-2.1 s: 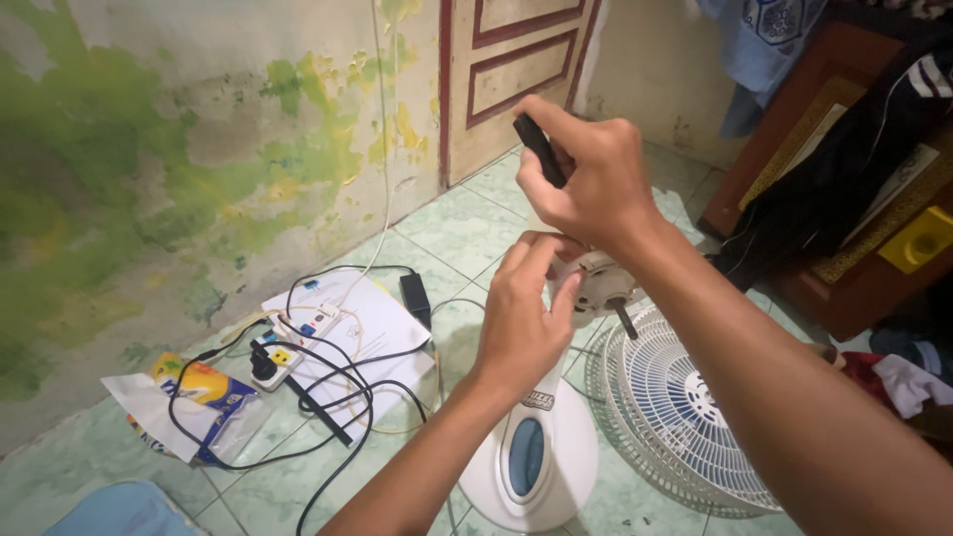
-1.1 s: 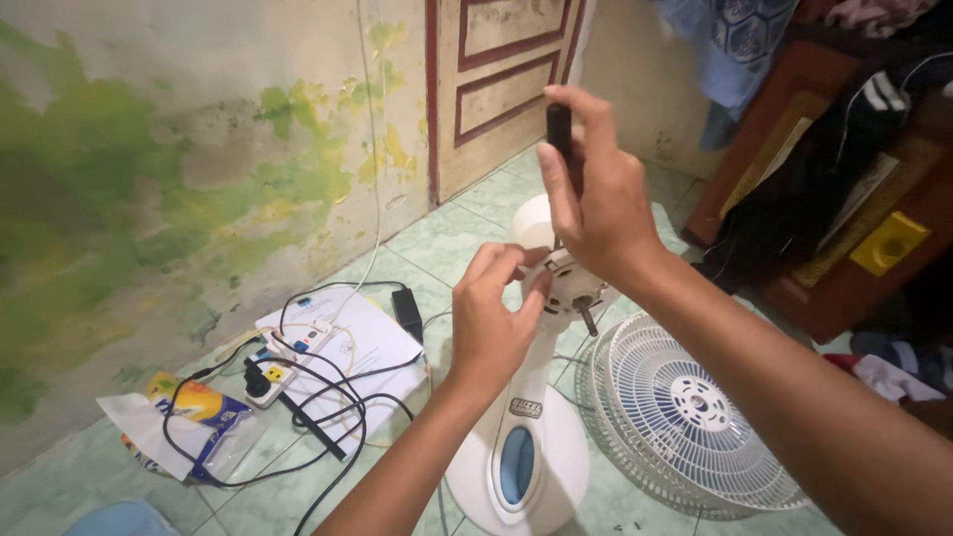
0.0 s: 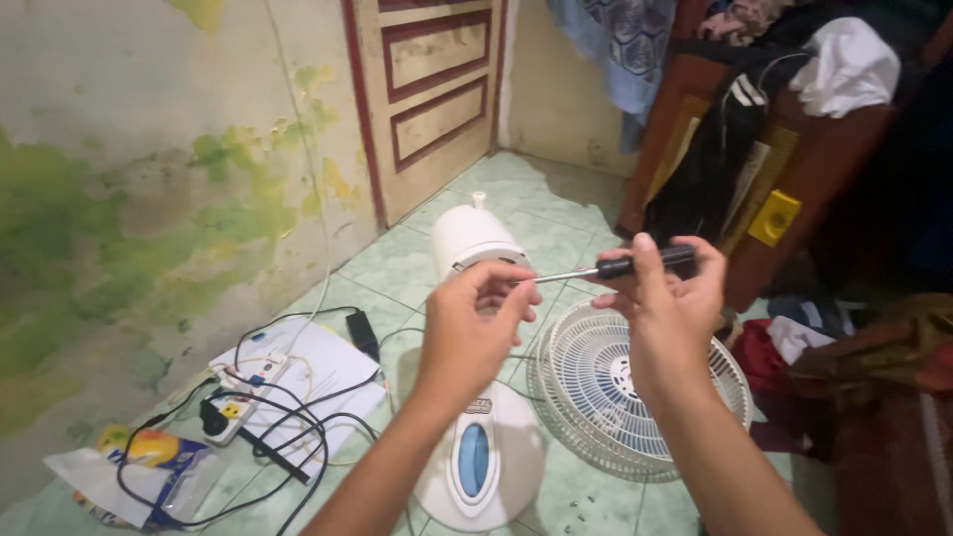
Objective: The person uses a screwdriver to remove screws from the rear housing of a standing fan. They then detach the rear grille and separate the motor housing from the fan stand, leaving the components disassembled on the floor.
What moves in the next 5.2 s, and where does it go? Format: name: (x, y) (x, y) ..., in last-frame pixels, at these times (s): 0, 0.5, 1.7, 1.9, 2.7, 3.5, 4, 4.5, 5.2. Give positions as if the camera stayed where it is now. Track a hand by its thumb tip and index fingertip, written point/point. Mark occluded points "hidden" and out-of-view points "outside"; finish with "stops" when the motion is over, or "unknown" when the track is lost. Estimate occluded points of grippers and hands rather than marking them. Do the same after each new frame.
black-handled screwdriver: (614, 268) (634, 284) (581, 311) (586, 312) (563, 330) (560, 349) (554, 337) (553, 351) (528, 337)
white standing fan body with motor housing: (479, 253) (479, 253) (479, 253) (495, 269) (492, 269) (513, 266) (501, 267) (477, 266) (486, 277)
left hand: (532, 289)/(536, 280) (545, 276)/(553, 273) (454, 276)/(441, 250) (470, 304)/(442, 283) (460, 294)/(468, 249) (440, 279)/(435, 248) (501, 334)/(470, 310) (460, 334)/(458, 319) (480, 339)/(430, 291)
right hand: (646, 240)/(663, 237) (681, 267)/(644, 288) (575, 321)/(569, 325) (582, 320)/(572, 307) (563, 342)/(548, 339) (550, 351)/(547, 340) (545, 337)/(543, 330) (544, 352)/(540, 345) (518, 342)/(519, 340)

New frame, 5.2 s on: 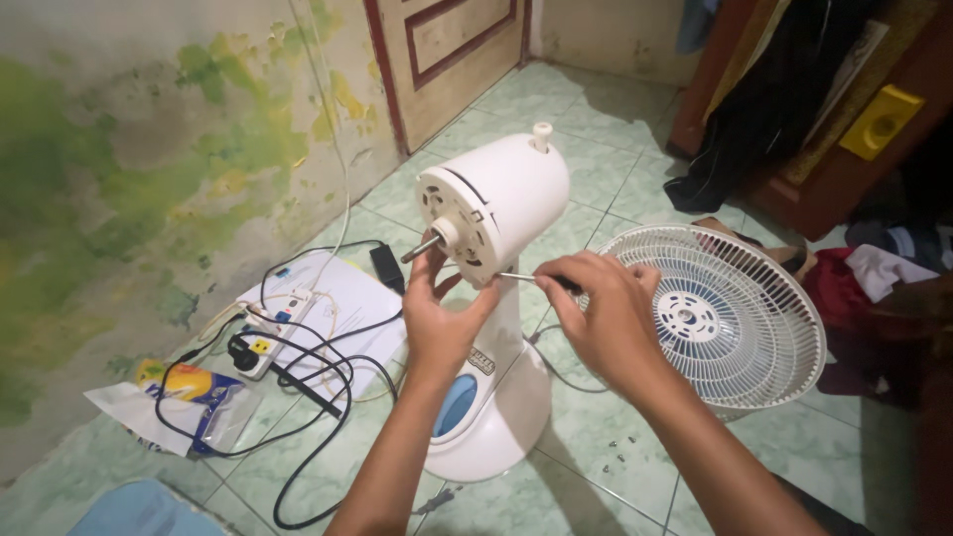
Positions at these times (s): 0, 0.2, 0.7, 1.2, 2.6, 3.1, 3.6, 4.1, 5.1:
black-handled screwdriver: (551, 280) (546, 274) (547, 270) (545, 264) (537, 280) (541, 293) (543, 277) (547, 274) (527, 284)
left hand: (496, 282)/(439, 228) (488, 290)/(453, 238) (475, 290)/(451, 237) (478, 290)/(451, 237) (471, 292)/(451, 242) (477, 295)/(459, 237) (481, 287)/(461, 234) (480, 294)/(470, 244) (490, 286)/(464, 243)
right hand: (540, 286)/(541, 283) (534, 280)/(536, 276) (528, 277)/(569, 252) (515, 275)/(569, 236) (496, 282)/(552, 265) (510, 295)/(537, 285) (513, 285)/(535, 276) (505, 285)/(539, 283) (500, 283)/(522, 289)

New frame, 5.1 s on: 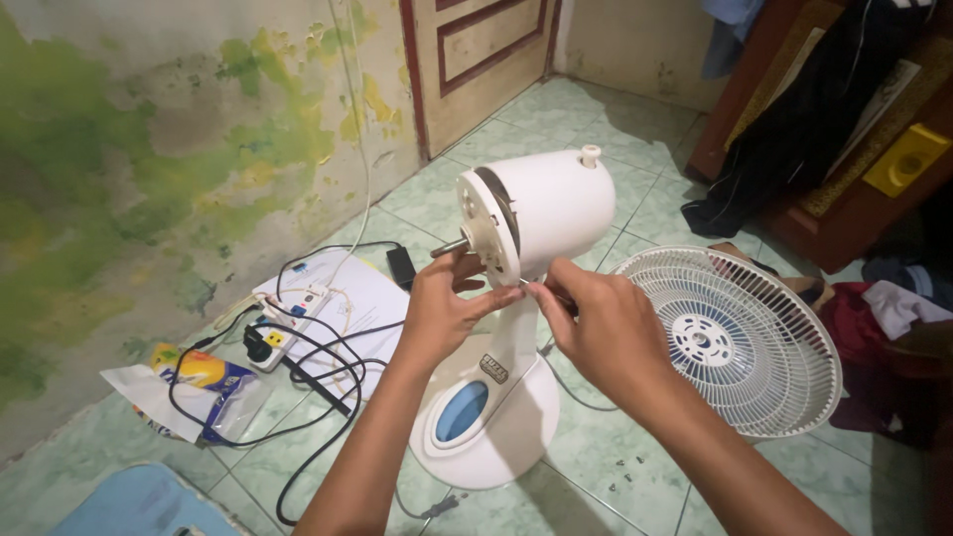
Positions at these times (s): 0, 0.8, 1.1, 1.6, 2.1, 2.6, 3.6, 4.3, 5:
black-handled screwdriver: (560, 293) (552, 293) (541, 282) (538, 300) (539, 309) (549, 301) (574, 289) (588, 279) (579, 283)
right hand: (533, 290)/(554, 298) (534, 293)/(561, 305) (529, 285)/(555, 295) (535, 299)/(550, 275) (537, 305)/(552, 287) (539, 309)/(555, 284) (538, 293)/(584, 277) (571, 294)/(598, 273) (573, 297)/(592, 273)

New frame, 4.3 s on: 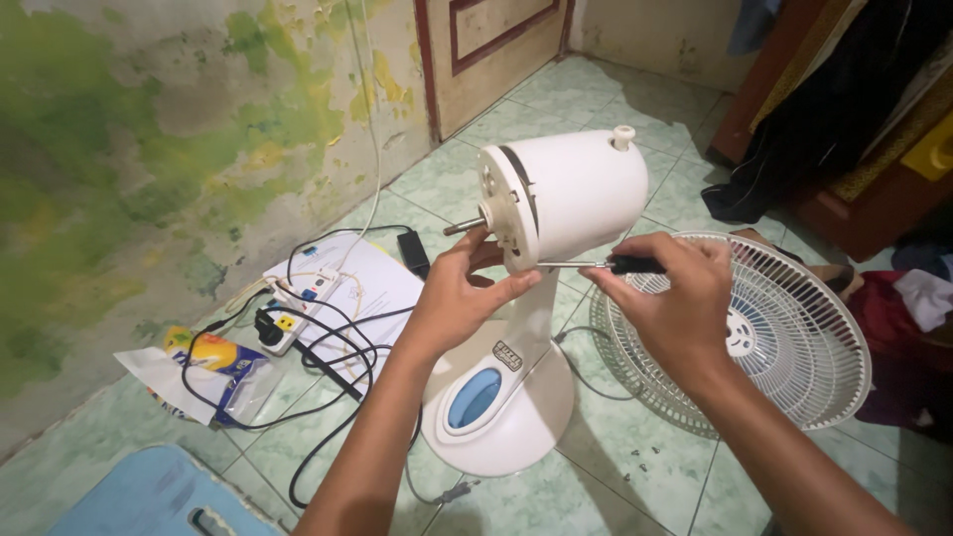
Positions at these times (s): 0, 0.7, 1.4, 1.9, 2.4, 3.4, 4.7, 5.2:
black-handled screwdriver: (608, 265) (598, 269) (593, 273) (582, 281) (581, 279) (559, 311) (600, 359) (599, 359)
white standing fan body with motor housing: (561, 195) (557, 197) (562, 199) (569, 203) (568, 201) (575, 203) (543, 207) (544, 209)
left hand: (536, 278)/(503, 223) (534, 275)/(500, 220) (548, 274)/(510, 228) (542, 282)/(511, 224) (541, 285)/(511, 227) (535, 288)/(513, 227) (535, 293)/(492, 245) (574, 283)/(496, 259)
right hand: (590, 280)/(618, 259) (591, 284)/(613, 258) (573, 285)/(602, 261) (576, 288)/(587, 278) (572, 290)/(582, 279) (540, 296)/(557, 307) (575, 321)/(576, 330) (575, 323)/(575, 334)

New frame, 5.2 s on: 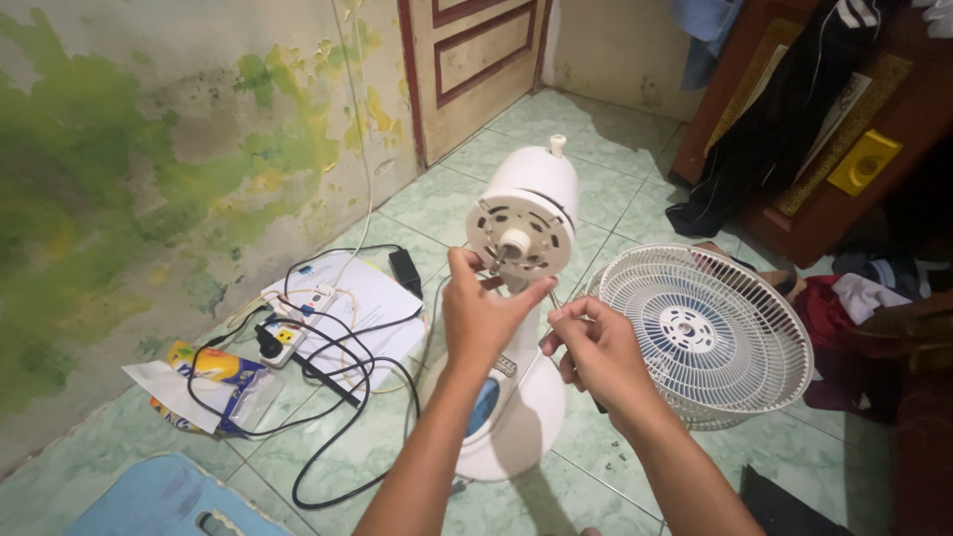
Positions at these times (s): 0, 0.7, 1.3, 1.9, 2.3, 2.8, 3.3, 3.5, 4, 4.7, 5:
black-handled screwdriver: (575, 347) (597, 339) (598, 316) (601, 314) (596, 309) (597, 315) (589, 308) (625, 299) (596, 304) (601, 301) (605, 303)
left hand: (552, 282)/(484, 263) (571, 283)/(490, 255) (569, 269)/(458, 203) (566, 281)/(470, 204) (587, 277)/(471, 204) (576, 281)/(476, 197) (575, 278)/(478, 200) (569, 282)/(478, 203) (513, 275)/(485, 238) (472, 244)/(481, 217) (484, 246)/(488, 220)
right hand: (553, 316)/(554, 327) (581, 303)/(578, 311) (592, 284)/(593, 289) (599, 276)/(590, 285) (589, 282)/(584, 290) (595, 278)/(586, 289) (587, 279)/(586, 280) (579, 279)/(594, 257) (560, 281)/(570, 278) (573, 278)/(568, 265) (572, 280)/(577, 263)

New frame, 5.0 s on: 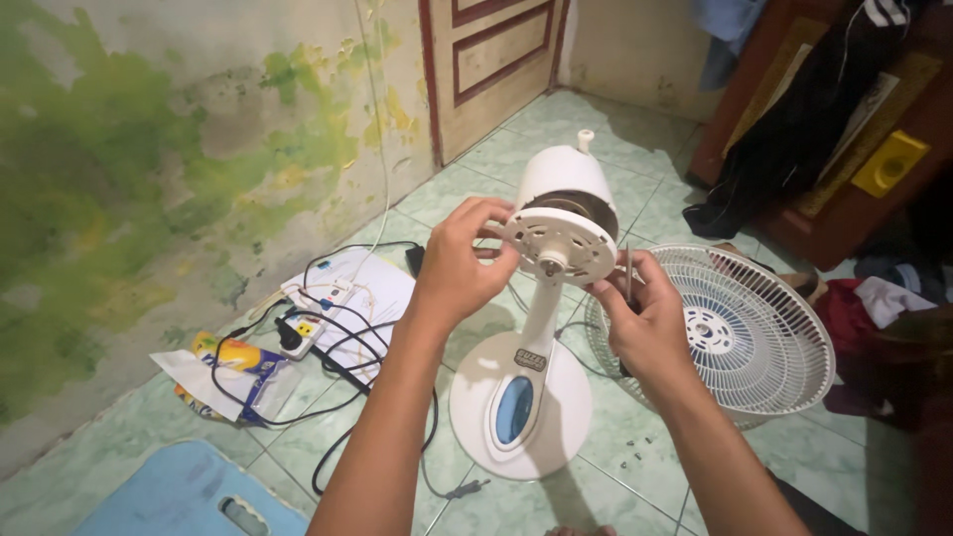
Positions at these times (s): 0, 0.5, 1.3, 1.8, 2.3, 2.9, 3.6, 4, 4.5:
black-handled screwdriver: (630, 304) (623, 303) (611, 315) (610, 311) (612, 309) (638, 305) (633, 297) (628, 292) (637, 309)
left hand: (510, 246)/(514, 221) (526, 284)/(511, 229) (547, 273)/(507, 235) (549, 272)/(507, 249) (544, 277)/(510, 245) (524, 273)/(509, 239) (539, 271)/(511, 244) (538, 271)/(507, 253) (524, 274)/(499, 206)
right hand: (597, 280)/(601, 263) (594, 281)/(586, 266) (584, 282)/(584, 265) (584, 279)/(586, 259) (586, 278)/(589, 271) (602, 272)/(603, 267) (602, 263)/(591, 275) (600, 257)/(590, 274) (615, 277)/(599, 284)

